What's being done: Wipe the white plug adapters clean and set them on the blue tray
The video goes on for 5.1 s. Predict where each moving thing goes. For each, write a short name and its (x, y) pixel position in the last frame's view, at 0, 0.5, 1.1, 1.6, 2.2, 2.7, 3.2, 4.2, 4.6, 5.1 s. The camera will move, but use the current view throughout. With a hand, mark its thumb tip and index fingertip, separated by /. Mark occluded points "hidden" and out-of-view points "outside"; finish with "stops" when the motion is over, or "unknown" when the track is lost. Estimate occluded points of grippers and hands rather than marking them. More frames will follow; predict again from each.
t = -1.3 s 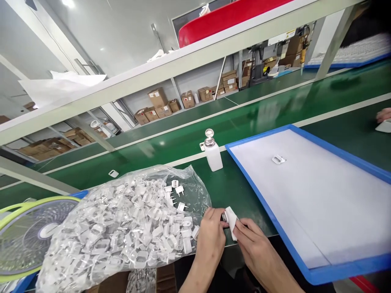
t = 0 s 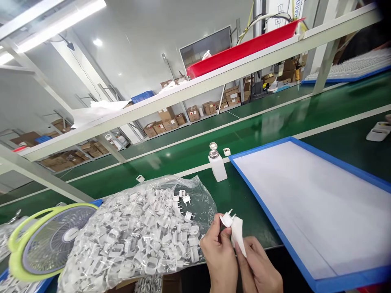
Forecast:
white wiping cloth: (238, 234) (231, 236) (240, 233) (283, 223) (315, 203) (282, 207) (257, 210) (231, 217) (234, 204) (215, 225)
white plug adapter: (227, 220) (226, 222) (231, 237) (228, 218) (272, 185) (276, 170) stops
white plug adapter: (188, 216) (188, 216) (188, 216) (188, 216) (188, 216) (188, 216) (212, 209) (227, 216) (225, 213) (216, 215)
left hand: (225, 227)/(226, 216) (233, 224)/(233, 222) (233, 240)/(239, 241) (227, 221)/(234, 220) (271, 188)/(280, 178) (228, 194)/(233, 195) (215, 208)/(219, 210) (219, 216)/(230, 209) (217, 218)/(225, 207) (218, 217)/(222, 216)
right hand: (240, 251)/(231, 234) (242, 251)/(234, 231) (246, 248)/(237, 248) (279, 235)/(273, 222) (313, 212)/(312, 216) unknown

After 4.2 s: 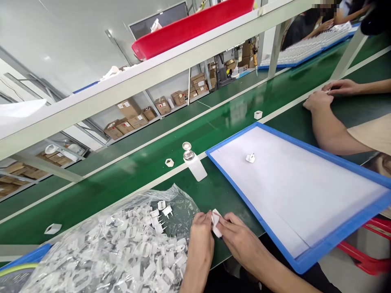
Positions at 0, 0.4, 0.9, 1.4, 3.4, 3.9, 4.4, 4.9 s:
white wiping cloth: (217, 223) (218, 214) (201, 260) (250, 233) (328, 208) (315, 178) (280, 202) (250, 222)
white plug adapter: (213, 219) (210, 223) (197, 245) (198, 260) (301, 195) (304, 170) (286, 152) (286, 152)
white plug adapter: (167, 211) (167, 211) (167, 211) (167, 211) (167, 211) (167, 211) (167, 211) (182, 215)
left hand: (206, 224)/(215, 211) (203, 232)/(210, 216) (204, 244)/(208, 236) (197, 255)/(207, 248) (278, 201)/(284, 189) (284, 180)/(297, 163) (222, 204)/(226, 193) (181, 217)/(187, 219)
right hand: (221, 231)/(211, 233) (221, 212)/(217, 227) (213, 273)/(194, 264) (252, 254)/(244, 244) (334, 206)/(318, 199) (340, 183)/(321, 170) (234, 123)/(230, 124) (248, 219)/(254, 231)

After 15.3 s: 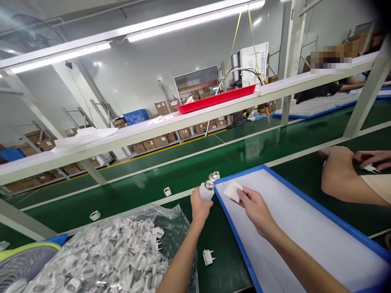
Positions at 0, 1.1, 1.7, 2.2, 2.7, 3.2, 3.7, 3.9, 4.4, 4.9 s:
white wiping cloth: (233, 191) (217, 184) (223, 187) (224, 190) (221, 191) (221, 193) (242, 245) (229, 251) (233, 267) (233, 256)
white dispenser bottle with metal cap: (206, 192) (201, 192) (202, 192) (200, 185) (204, 191) (199, 191) (203, 192) stops
left hand: (210, 202)/(205, 191) (204, 205)/(200, 183) (206, 200)/(205, 182) (202, 191)/(209, 175) (204, 199)/(206, 180) (207, 195)/(198, 186) (212, 263)/(211, 240) (205, 266)/(214, 249) (213, 259)/(213, 254) (210, 255)/(210, 247)
right hand: (234, 188)/(231, 193) (217, 180)/(217, 183) (223, 182)/(220, 182) (225, 183)/(222, 182) (221, 183)/(219, 181) (226, 188)/(222, 188) (247, 245)/(242, 242) (231, 261)/(227, 247) (238, 276)/(232, 263) (236, 261)/(232, 257)

